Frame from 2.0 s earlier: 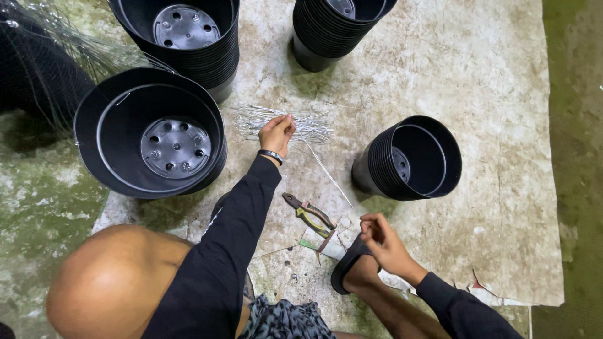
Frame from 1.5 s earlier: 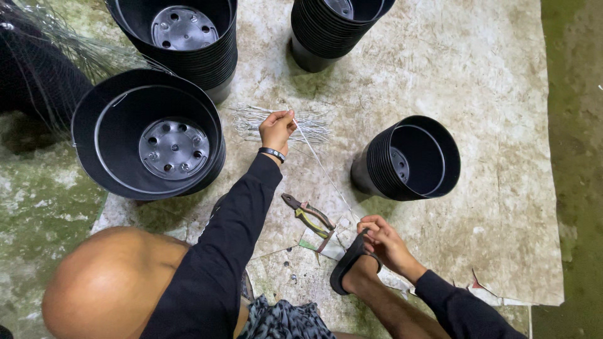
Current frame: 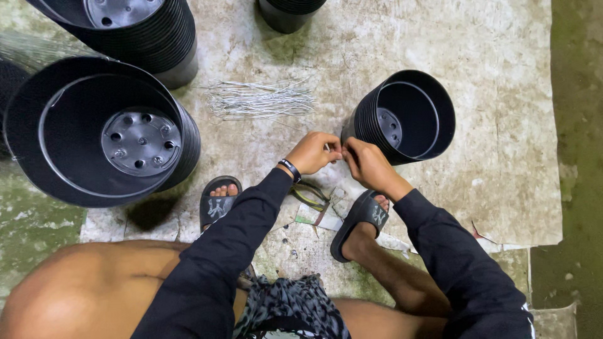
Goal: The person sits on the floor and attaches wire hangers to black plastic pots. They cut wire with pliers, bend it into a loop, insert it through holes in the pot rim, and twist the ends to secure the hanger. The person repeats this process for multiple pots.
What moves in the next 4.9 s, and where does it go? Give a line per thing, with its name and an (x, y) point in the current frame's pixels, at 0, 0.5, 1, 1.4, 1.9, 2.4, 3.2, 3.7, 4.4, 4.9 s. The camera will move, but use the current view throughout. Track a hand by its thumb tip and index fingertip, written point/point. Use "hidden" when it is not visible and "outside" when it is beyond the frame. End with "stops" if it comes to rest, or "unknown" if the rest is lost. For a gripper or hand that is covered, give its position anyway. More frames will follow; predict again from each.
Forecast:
thin wire hanger: (326, 149) (325, 150) (298, 145) (286, 141) (277, 151) (273, 156) (274, 158) (274, 158) (274, 160) (275, 163)
pliers with yellow-green handle: (307, 194) (307, 194) (296, 191) (292, 186) (295, 179) (300, 172) (299, 173) (299, 172) (298, 173) (300, 177)
left hand: (340, 155)/(336, 153) (340, 152)/(337, 151) (318, 141)/(314, 141) (306, 136)/(302, 135) (301, 142)/(295, 142) (294, 148)/(292, 149) (294, 151)/(291, 152) (292, 153)/(291, 154) (293, 154)/(291, 153) (296, 158)/(294, 156)
right hand: (346, 154)/(349, 151) (343, 150)/(346, 151) (293, 200)/(299, 174) (293, 189)/(296, 176) (289, 182)/(280, 180) (289, 174)/(286, 170) (290, 176)/(286, 167) (290, 177)/(287, 170) (290, 178)/(288, 171) (285, 186)/(289, 186)

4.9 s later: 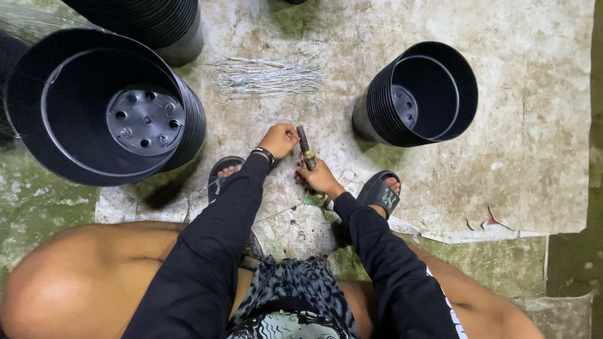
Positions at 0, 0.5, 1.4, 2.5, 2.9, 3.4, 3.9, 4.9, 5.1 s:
thin wire hanger: (283, 140) (285, 140) (286, 142) (319, 122) (343, 122) (343, 121) (345, 120) (320, 122) (320, 122)
pliers with yellow-green handle: (307, 155) (308, 157) (312, 155) (338, 171) stops
left hand: (304, 135)/(302, 134) (304, 137)/(302, 136) (303, 137)/(301, 138) (339, 120)/(334, 118) (368, 119)/(363, 117) (361, 120)/(357, 119) (364, 120)/(359, 118) (368, 124)/(363, 122) (368, 125)/(364, 123)
right hand: (293, 164)/(296, 164) (292, 166)/(298, 168) (301, 163)/(309, 156) (338, 121)/(340, 118) (381, 120)/(387, 116) (382, 119)/(384, 118) (376, 125)/(379, 119) (372, 128)/(378, 128) (372, 129)/(376, 128)

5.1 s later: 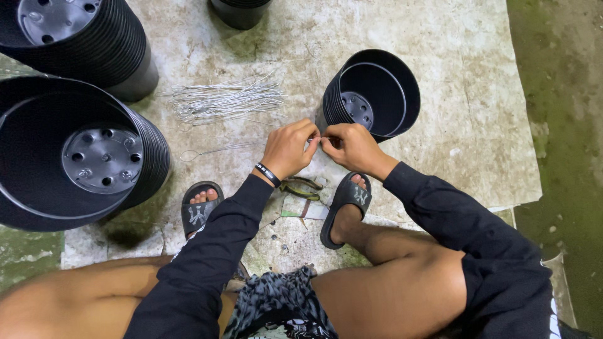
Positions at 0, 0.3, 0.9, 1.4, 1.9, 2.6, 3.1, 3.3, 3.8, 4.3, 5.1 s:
thin wire hanger: (273, 142) (274, 142) (266, 164) (297, 164) (330, 163) (301, 153) (317, 156) (311, 145) (307, 145) (306, 148) (303, 149)
left hand: (318, 139)/(314, 138) (318, 139)/(314, 138) (313, 147)/(314, 146) (316, 156)/(317, 155) (312, 157)/(310, 159) (280, 134)/(276, 133) (305, 115)/(313, 72) (305, 122)/(302, 102) (306, 133)/(299, 131) (303, 136)/(296, 133) (304, 124)/(299, 126)
right hand: (323, 142)/(327, 140) (323, 141)/(328, 140) (319, 146)/(326, 149) (327, 156)/(333, 158) (359, 164)/(368, 167) (327, 171)/(330, 154) (309, 138)/(304, 139) (311, 135)/(305, 138) (311, 141)/(305, 146) (314, 145)/(314, 149) (306, 142)/(312, 142)

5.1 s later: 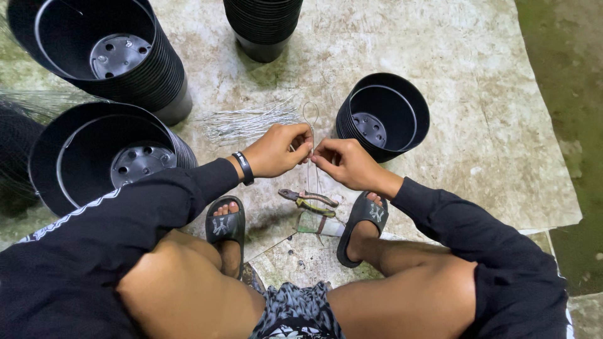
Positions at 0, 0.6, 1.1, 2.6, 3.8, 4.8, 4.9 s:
thin wire hanger: (311, 167) (309, 166) (305, 166) (320, 172) (298, 149) (280, 122) (280, 121)
left hand: (311, 144)/(307, 146) (305, 144)/(305, 142) (308, 144)/(301, 146) (313, 160)/(309, 157) (293, 106)/(295, 112) (233, 84)/(237, 91) (233, 84)/(237, 92)
right hand: (313, 161)/(319, 161) (313, 160)/(315, 165) (315, 163)/(318, 169) (319, 151)/(322, 149) (323, 152)/(321, 157) (344, 169)/(339, 172) (340, 172)/(336, 175)

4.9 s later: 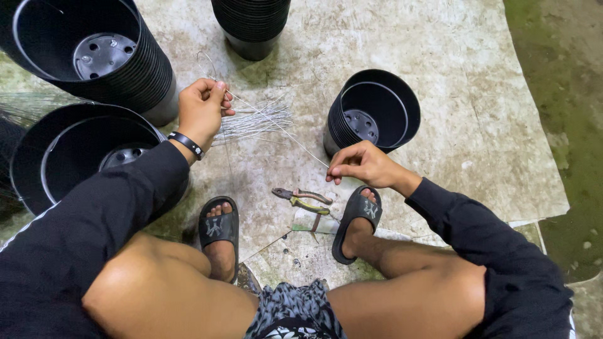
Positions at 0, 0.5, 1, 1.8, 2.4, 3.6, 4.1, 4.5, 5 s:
thin wire hanger: (271, 121) (271, 115) (269, 126) (260, 137) (253, 136) (317, 141) (361, 112) (381, 112) (377, 113)
left hand: (222, 83)/(226, 91) (217, 81)/(222, 87) (226, 86)/(228, 95) (231, 79)/(233, 87) (231, 76)/(228, 87) (323, 131)/(314, 118) (287, 146)/(292, 147) (287, 142)/(290, 141) (279, 143)/(283, 140)
right hand: (335, 172)/(330, 175) (334, 173)/(332, 165) (329, 200)/(334, 202) (319, 194)/(326, 197) (324, 183)/(334, 184) (320, 121)/(324, 123) (391, 71)/(389, 79) (418, 65)/(412, 76) (421, 71)/(414, 83)

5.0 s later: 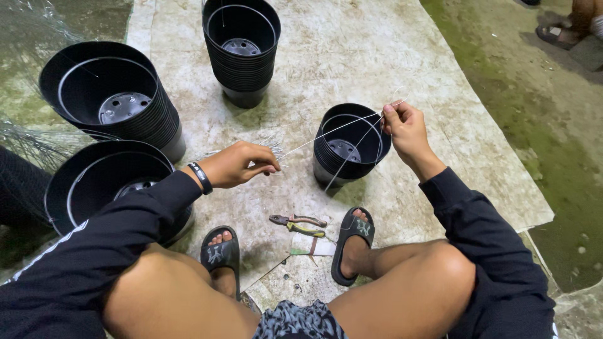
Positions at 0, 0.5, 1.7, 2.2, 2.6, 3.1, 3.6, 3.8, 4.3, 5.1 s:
thin wire hanger: (356, 143) (359, 138) (358, 126) (327, 82) (324, 77) (360, 82) (385, 83) (391, 88) (392, 65) (362, 42)
black plastic pot: (353, 138) (353, 138) (353, 138) (353, 138) (353, 138) (353, 138) (347, 142) (345, 143) (344, 142) (308, 164)
left hand: (274, 172)/(277, 169) (272, 171)/(278, 170) (272, 156)/(269, 160) (260, 141)/(258, 144) (273, 134)/(270, 138) (319, 122)/(318, 125) (343, 165)/(343, 158) (329, 175)/(333, 168) (339, 170)/(337, 169) (293, 208)/(299, 196)
right hand: (386, 105)/(383, 115) (386, 101)/(383, 110) (387, 107)/(382, 101) (346, 171)/(342, 172) (368, 155)/(364, 159) (383, 162)/(379, 165) (401, 153)/(396, 153) (402, 151)/(397, 151) (402, 134)/(398, 136) (369, 107)/(367, 108)

